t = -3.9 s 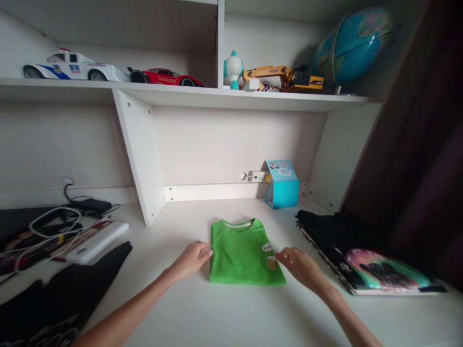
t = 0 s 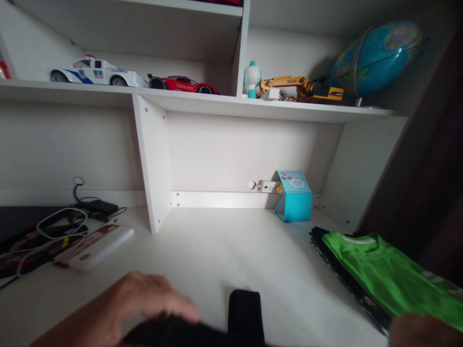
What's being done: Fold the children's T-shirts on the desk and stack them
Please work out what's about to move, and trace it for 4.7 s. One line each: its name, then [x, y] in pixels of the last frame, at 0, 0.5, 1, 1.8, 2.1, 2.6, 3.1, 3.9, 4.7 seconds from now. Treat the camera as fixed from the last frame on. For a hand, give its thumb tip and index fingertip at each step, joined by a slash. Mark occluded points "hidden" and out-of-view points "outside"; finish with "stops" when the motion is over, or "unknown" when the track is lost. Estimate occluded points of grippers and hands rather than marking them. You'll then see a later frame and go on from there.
black T-shirt with white lettering: [217, 334] [295, 254] [241, 303] [239, 293] [239, 274] [237, 282] [226, 282] [218, 277] [226, 287]
left hand: [167, 308]/[182, 278] [179, 229]/[195, 223] [218, 327]/[232, 300] [242, 318]/[232, 279] [232, 257]/[235, 245] [224, 247]/[223, 236] [213, 251]/[208, 237] [206, 249]/[201, 237] [215, 264]/[211, 243]

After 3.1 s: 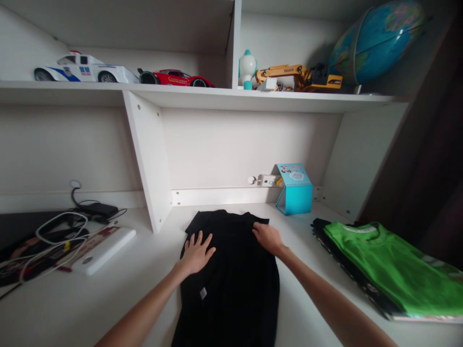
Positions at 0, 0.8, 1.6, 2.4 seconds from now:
black T-shirt with white lettering: [230, 278] [222, 272] [231, 281] [234, 265]
left hand: [215, 247]/[210, 234] [208, 245]/[203, 234] [218, 260]/[213, 240] [223, 224]/[216, 215]
right hand: [257, 230]/[259, 227] [265, 270]/[265, 280] [262, 283]/[257, 263] [242, 229]/[246, 219]

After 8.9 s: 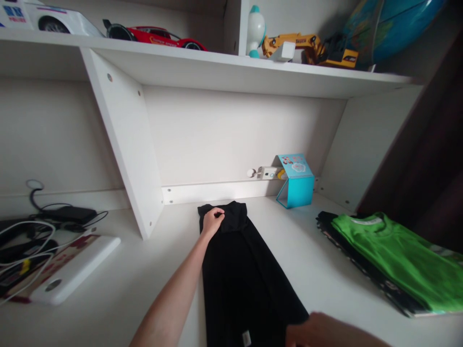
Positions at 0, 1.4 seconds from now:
black T-shirt with white lettering: [242, 278] [236, 263]

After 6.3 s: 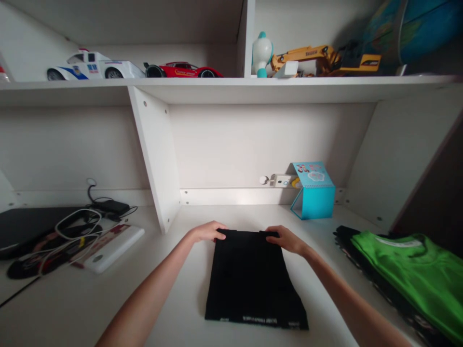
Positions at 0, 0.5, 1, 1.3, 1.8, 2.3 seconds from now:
black T-shirt with white lettering: [252, 280] [251, 280] [261, 230] [257, 276] [263, 278] [253, 285]
left hand: [226, 239]/[231, 236] [225, 238]/[228, 233] [219, 223]/[231, 215] [252, 313]/[262, 285] [243, 280]/[243, 275] [234, 273]/[226, 252]
right hand: [265, 238]/[265, 237] [264, 236]/[267, 235] [295, 256]/[287, 242] [281, 266]/[271, 258] [281, 306]/[269, 294] [274, 299]/[274, 268]

